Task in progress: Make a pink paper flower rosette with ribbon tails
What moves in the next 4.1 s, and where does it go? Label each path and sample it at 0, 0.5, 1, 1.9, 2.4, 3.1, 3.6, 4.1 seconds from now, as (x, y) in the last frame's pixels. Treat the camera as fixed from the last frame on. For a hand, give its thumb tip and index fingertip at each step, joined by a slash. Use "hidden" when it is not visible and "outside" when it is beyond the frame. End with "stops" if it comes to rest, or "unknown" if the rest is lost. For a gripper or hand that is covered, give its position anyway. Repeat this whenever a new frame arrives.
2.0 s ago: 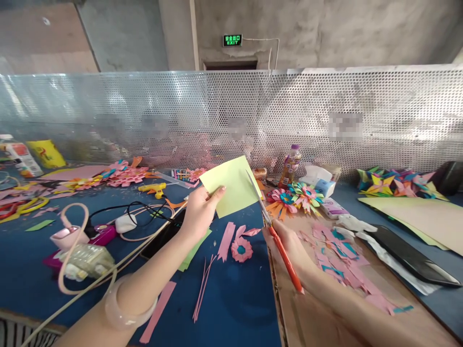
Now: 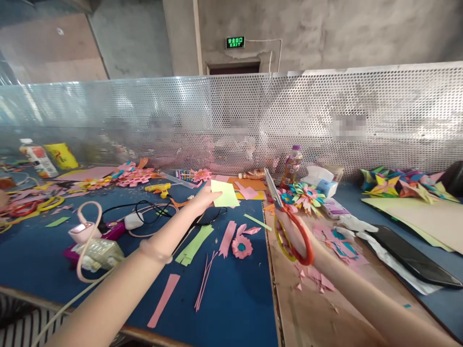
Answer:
red and yellow scissors: (284, 212) (302, 206) (303, 206) (295, 213) (287, 217) (290, 220) stops
light green paper sheet: (225, 194) (227, 190) (238, 197) stops
narrow light green paper strip: (258, 222) (258, 222) (265, 223) (266, 209) (260, 211) (231, 237) (231, 238) (232, 228)
left hand: (227, 192)/(228, 189) (241, 194)/(247, 185) (270, 227)/(268, 225) (264, 202)/(262, 192) (253, 204)/(252, 203) (236, 229)/(232, 229) (238, 231)/(233, 230) (237, 220)/(234, 218)
right hand: (276, 213)/(280, 228) (292, 206)/(296, 221) (294, 205)/(297, 219) (279, 223)/(281, 220) (273, 226)/(275, 224) (276, 226)/(277, 223) (277, 227)/(278, 225) (280, 222)/(279, 223)

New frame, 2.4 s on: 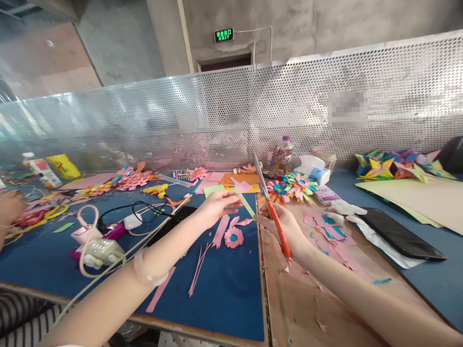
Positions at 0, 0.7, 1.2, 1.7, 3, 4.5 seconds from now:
red and yellow scissors: (271, 207) (275, 210) (275, 209) (277, 208) hidden (296, 222)
narrow light green paper strip: (245, 203) (222, 230) (221, 231) (221, 221) (252, 169) (252, 168)
left hand: (240, 197)/(240, 196) (227, 222)/(224, 223) (228, 224)/(225, 223) (226, 214)/(224, 212) (253, 168)/(252, 168) (253, 168)/(252, 167)

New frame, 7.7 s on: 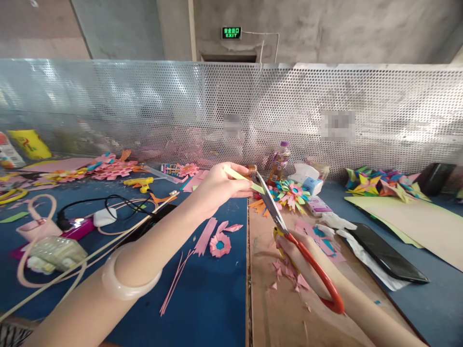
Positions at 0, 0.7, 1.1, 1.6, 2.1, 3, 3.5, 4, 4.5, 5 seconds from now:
red and yellow scissors: (289, 237) (289, 238) (289, 237) (289, 238) (289, 238) (289, 238) (289, 238) (291, 238) (315, 238) (291, 235)
narrow light green paper strip: (244, 180) (243, 179) (244, 180) (244, 179) (244, 180) (243, 179) (244, 179) (238, 171) (233, 200) (211, 218)
left hand: (254, 185)/(249, 172) (254, 185)/(249, 172) (254, 186)/(249, 173) (255, 186)/(250, 172) (255, 185)/(250, 172) (256, 186)/(251, 173) (256, 186)/(252, 174) (248, 175)/(243, 165) (238, 206)/(239, 197) (217, 218)/(213, 219)
right hand: (278, 239)/(285, 255) (276, 238)/(289, 255) (276, 240)/(289, 255) (280, 239)/(290, 255) (278, 238)/(290, 256) (279, 240)/(292, 255) (280, 242)/(294, 257) (281, 241)/(294, 255) (308, 214)/(293, 243) (277, 225)/(296, 238)

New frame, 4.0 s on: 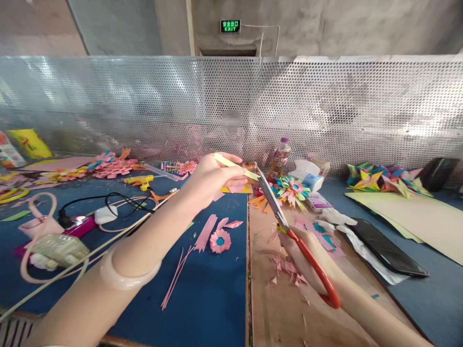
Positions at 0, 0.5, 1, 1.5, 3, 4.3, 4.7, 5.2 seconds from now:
red and yellow scissors: (291, 234) (315, 234) (290, 231) (252, 212) (238, 218) stops
narrow light green paper strip: (237, 168) (232, 197) (211, 215) (204, 229) (206, 233) stops
left hand: (247, 172)/(242, 161) (237, 203)/(239, 193) (217, 215)/(213, 216) (210, 222)/(210, 219) (210, 227)/(211, 215) (210, 233)/(211, 219) stops
right hand: (280, 237)/(293, 250) (308, 210)/(292, 239) (276, 221)/(296, 235) (252, 211)/(262, 214) (213, 216)/(221, 219) (215, 217)/(218, 221) (217, 210)/(222, 214) (215, 214)/(218, 218)

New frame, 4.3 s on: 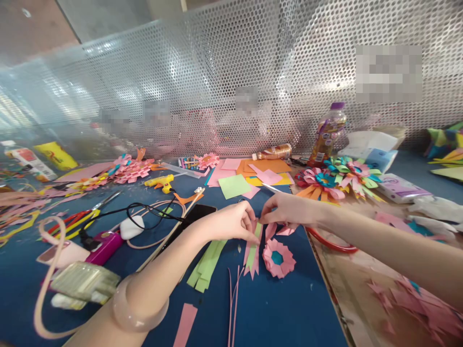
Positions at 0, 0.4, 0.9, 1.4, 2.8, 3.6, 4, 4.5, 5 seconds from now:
red and yellow scissors: (314, 231) (314, 231) (314, 231) (313, 214) (422, 200) outside outside outside outside
narrow light green paper strip: (255, 246) (255, 243) (255, 243) (260, 217) (411, 271) (392, 240) (408, 251) (428, 261) (387, 243)
left hand: (262, 246)/(255, 222) (261, 244)/(254, 224) (261, 243)/(253, 223) (267, 211)/(262, 217) (449, 264)/(426, 272) (408, 221)/(412, 235) (428, 234)/(423, 249) (453, 246)/(456, 265) (410, 230)/(415, 239)
right hand: (261, 222)/(265, 225) (262, 212)/(266, 215) (260, 217)/(265, 221) (306, 211)/(327, 212) (419, 217)/(402, 199) outside outside outside outside

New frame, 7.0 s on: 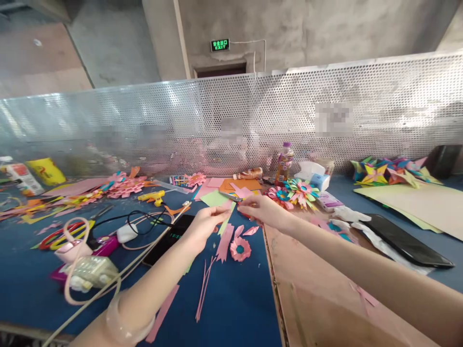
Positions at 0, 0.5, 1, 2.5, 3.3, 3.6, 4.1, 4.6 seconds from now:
narrow light green paper strip: (226, 218) (225, 238) stops
left hand: (233, 212)/(232, 213) (222, 230)/(224, 233) (219, 241)/(226, 238) (219, 247)/(224, 249) (220, 247)/(227, 248) stops
right hand: (238, 209)/(239, 211) (232, 221)/(235, 224) (230, 224)/(235, 227) (232, 227)/(235, 232) (231, 227)/(234, 232) (230, 228)/(235, 233) (240, 227)/(233, 231) (240, 234)/(232, 235)

